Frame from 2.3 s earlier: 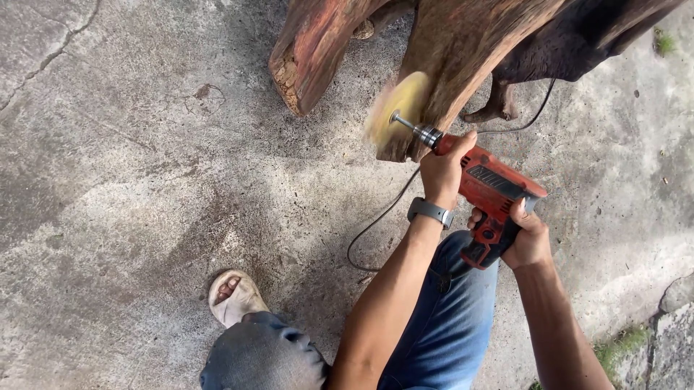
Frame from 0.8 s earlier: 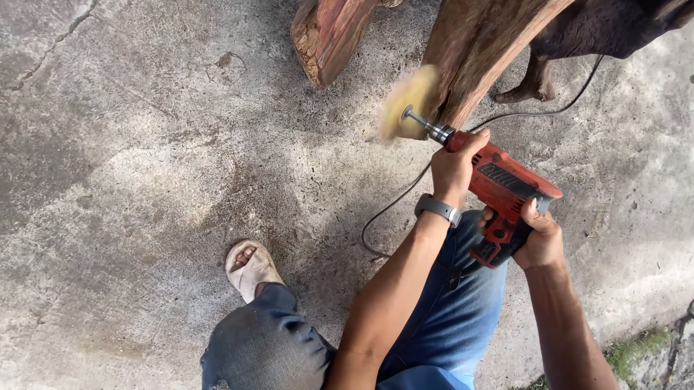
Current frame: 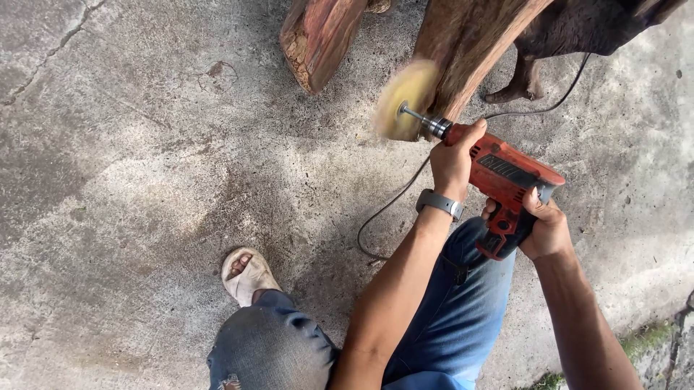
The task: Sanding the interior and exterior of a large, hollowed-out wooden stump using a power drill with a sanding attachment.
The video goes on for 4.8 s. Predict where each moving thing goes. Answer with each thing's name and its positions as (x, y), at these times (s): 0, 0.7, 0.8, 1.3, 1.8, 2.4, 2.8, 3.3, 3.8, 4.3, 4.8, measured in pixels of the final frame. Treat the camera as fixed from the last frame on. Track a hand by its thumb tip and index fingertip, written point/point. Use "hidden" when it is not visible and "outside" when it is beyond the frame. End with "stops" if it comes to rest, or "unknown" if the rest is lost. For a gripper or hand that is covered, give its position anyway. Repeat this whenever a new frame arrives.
red power drill with sanding attachment: (499, 171) (477, 181) (480, 185) (539, 153) (548, 139) (547, 147) (580, 136) (594, 124) (613, 127) (605, 65) (603, 42)
left hand: (485, 122)/(475, 135) (459, 144)/(456, 148) (464, 147)/(459, 151) (536, 113)/(533, 115) (547, 91)/(534, 96) (542, 94)/(523, 103) (583, 76)/(563, 84) (612, 56)/(585, 65) (637, 62)/(609, 71) outside/(603, 11) outside
right hand: (523, 187)/(502, 180) (505, 191)/(477, 192) (510, 194)/(478, 193) (584, 175)/(532, 162) (585, 156)/(555, 156) (580, 161)/(547, 164) (615, 156)/(573, 157) (635, 145)/(584, 147) (651, 150)/(604, 147) (655, 85)/(586, 93) (654, 62)/(579, 67)

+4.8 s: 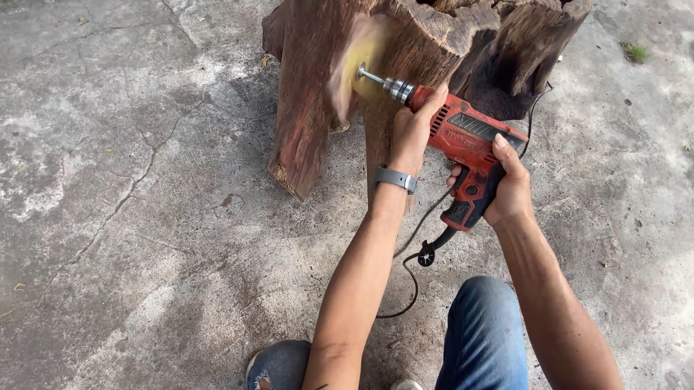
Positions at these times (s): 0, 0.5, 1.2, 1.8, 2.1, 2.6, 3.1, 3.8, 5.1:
red power drill with sanding attachment: (462, 131) (469, 127) (458, 146) (472, 140) (464, 141) (455, 142) (467, 137) (461, 147) (463, 166)
left hand: (456, 83)/(450, 98) (457, 79)/(451, 94) (454, 100)/(441, 115) (463, 92)/(452, 106) (452, 96)/(444, 112) (448, 98)/(440, 114) (453, 95)/(445, 111) (448, 103)/(437, 118) (446, 130)/(438, 143)
right hand: (499, 135)/(462, 146) (506, 130)/(466, 142) (493, 154)/(450, 157) (509, 143)/(465, 149) (500, 137)/(457, 146) (488, 144)/(449, 156) (500, 135)/(460, 145) (495, 150)/(459, 162) (493, 164)/(461, 177)

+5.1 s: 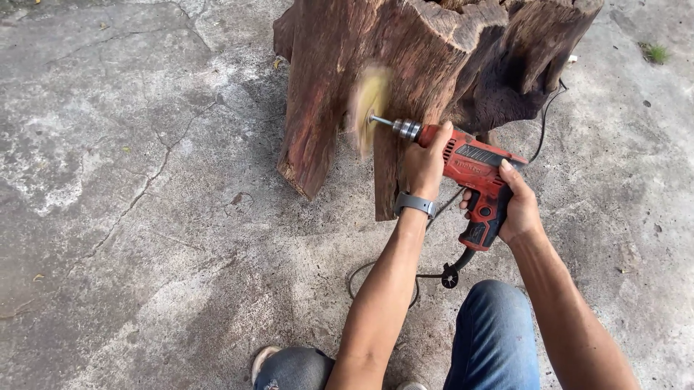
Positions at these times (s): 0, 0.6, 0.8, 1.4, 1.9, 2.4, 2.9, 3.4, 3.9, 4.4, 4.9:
red power drill with sanding attachment: (472, 163) (511, 166) (510, 159) (511, 167) (484, 181) (400, 220) (346, 260) (341, 263) (313, 266) (292, 230) (200, 151)
left hand: (454, 126)/(446, 140) (498, 121)/(485, 133) (499, 115)/(485, 127) (497, 123)/(484, 135) (465, 140)/(466, 156) (399, 182)/(393, 172) (338, 222)/(348, 220) (350, 321)/(329, 295) (283, 315)/(276, 306) (233, 273)/(234, 263) (159, 163)/(183, 145)
right hand: (502, 161)/(469, 174) (550, 168)/(507, 173) (553, 159)/(508, 165) (549, 172)/(503, 177) (514, 184)/(485, 179) (414, 264)/(416, 206) (354, 252)/(334, 259) (361, 241)/(332, 244) (356, 257)/(343, 242) (357, 221)/(360, 212) (249, 158)/(249, 161)

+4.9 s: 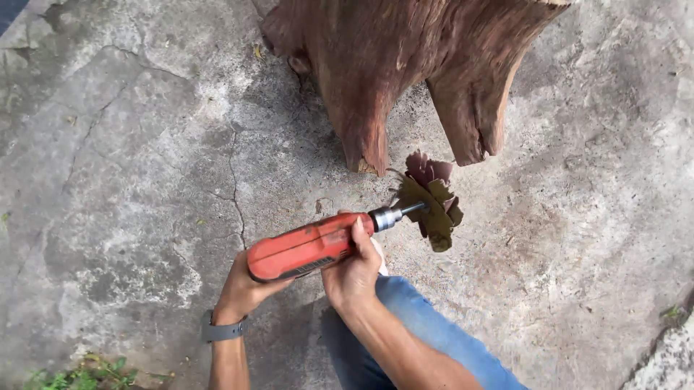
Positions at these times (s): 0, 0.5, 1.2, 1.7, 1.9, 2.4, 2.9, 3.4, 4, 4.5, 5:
red power drill with sanding attachment: (314, 245) (324, 229) (330, 198) (330, 128) (316, 121) (290, 123) (285, 128) (309, 132) (329, 137) (348, 143) (357, 145)
left hand: (298, 280)/(293, 250) (292, 251)/(301, 238) (292, 223)/(294, 215) (300, 163)/(298, 154) (296, 158)/(296, 148) (275, 158)/(272, 151) (267, 165)/(265, 161) (287, 166)/(282, 163) (302, 163)/(296, 158) (321, 175)/(318, 162) (336, 183)/(332, 171)
right hand: (360, 222)/(351, 219) (367, 219)/(352, 209) (381, 190)/(380, 189) (370, 116)/(366, 122) (359, 107)/(355, 118) (328, 110)/(325, 115) (317, 112)/(314, 118) (342, 113)/(338, 118) (360, 124)/(356, 127) (368, 124)/(351, 129) (375, 124)/(347, 127)

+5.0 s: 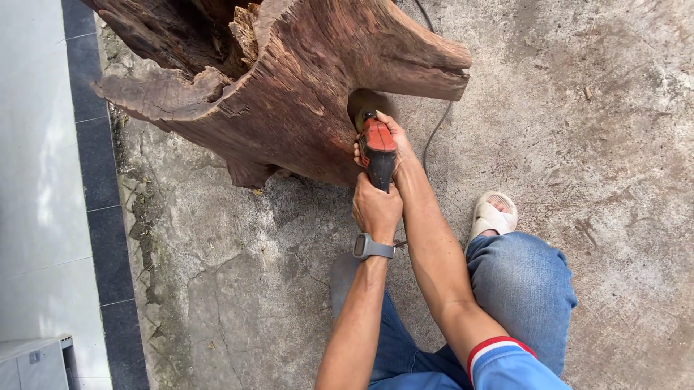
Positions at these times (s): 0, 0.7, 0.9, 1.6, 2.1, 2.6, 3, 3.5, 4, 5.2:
red power drill with sanding attachment: (377, 143) (384, 150) (384, 150) (376, 147) (361, 169) (348, 181) (375, 180) (421, 78) outside outside
left hand: (387, 187)/(376, 181) (387, 193)/(376, 183) (390, 194)/(378, 182) (400, 186)/(384, 182) (377, 206)/(366, 204) (360, 219)/(351, 219) (388, 232)/(374, 211) (416, 91)/(383, 24) outside outside
right hand: (377, 114)/(359, 137) (386, 119)/(363, 139) (385, 119)/(363, 140) (372, 121)/(360, 136) (363, 132)/(362, 142) (355, 146)/(356, 152) (397, 127)/(392, 131) outside outside outside

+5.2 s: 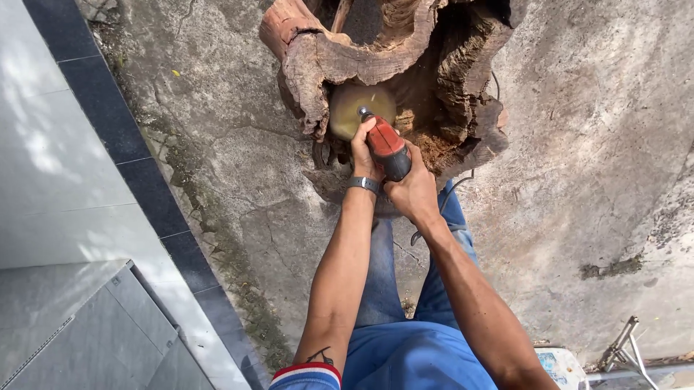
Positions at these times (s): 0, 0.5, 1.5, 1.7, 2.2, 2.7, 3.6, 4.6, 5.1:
red power drill with sanding attachment: (386, 143) (438, 142) (472, 167) (462, 169) (446, 198) (458, 192) (449, 182) (387, 152) (378, 145)
left hand: (376, 118)/(380, 124) (432, 116)/(434, 123) (460, 138)/(448, 149) (446, 143)/(446, 151) (430, 174)/(442, 168) (443, 168)/(448, 162) (436, 156)/(441, 155) (404, 172)/(382, 160) (386, 147)/(376, 151)
right hand: (388, 185)/(401, 141) (432, 188)/(448, 150) (471, 215)/(478, 182) (466, 219)/(469, 182) (469, 241)/(466, 187) (471, 237)/(480, 183) (461, 227)/(470, 174) (376, 215)/(386, 166) (373, 198)/(376, 154)

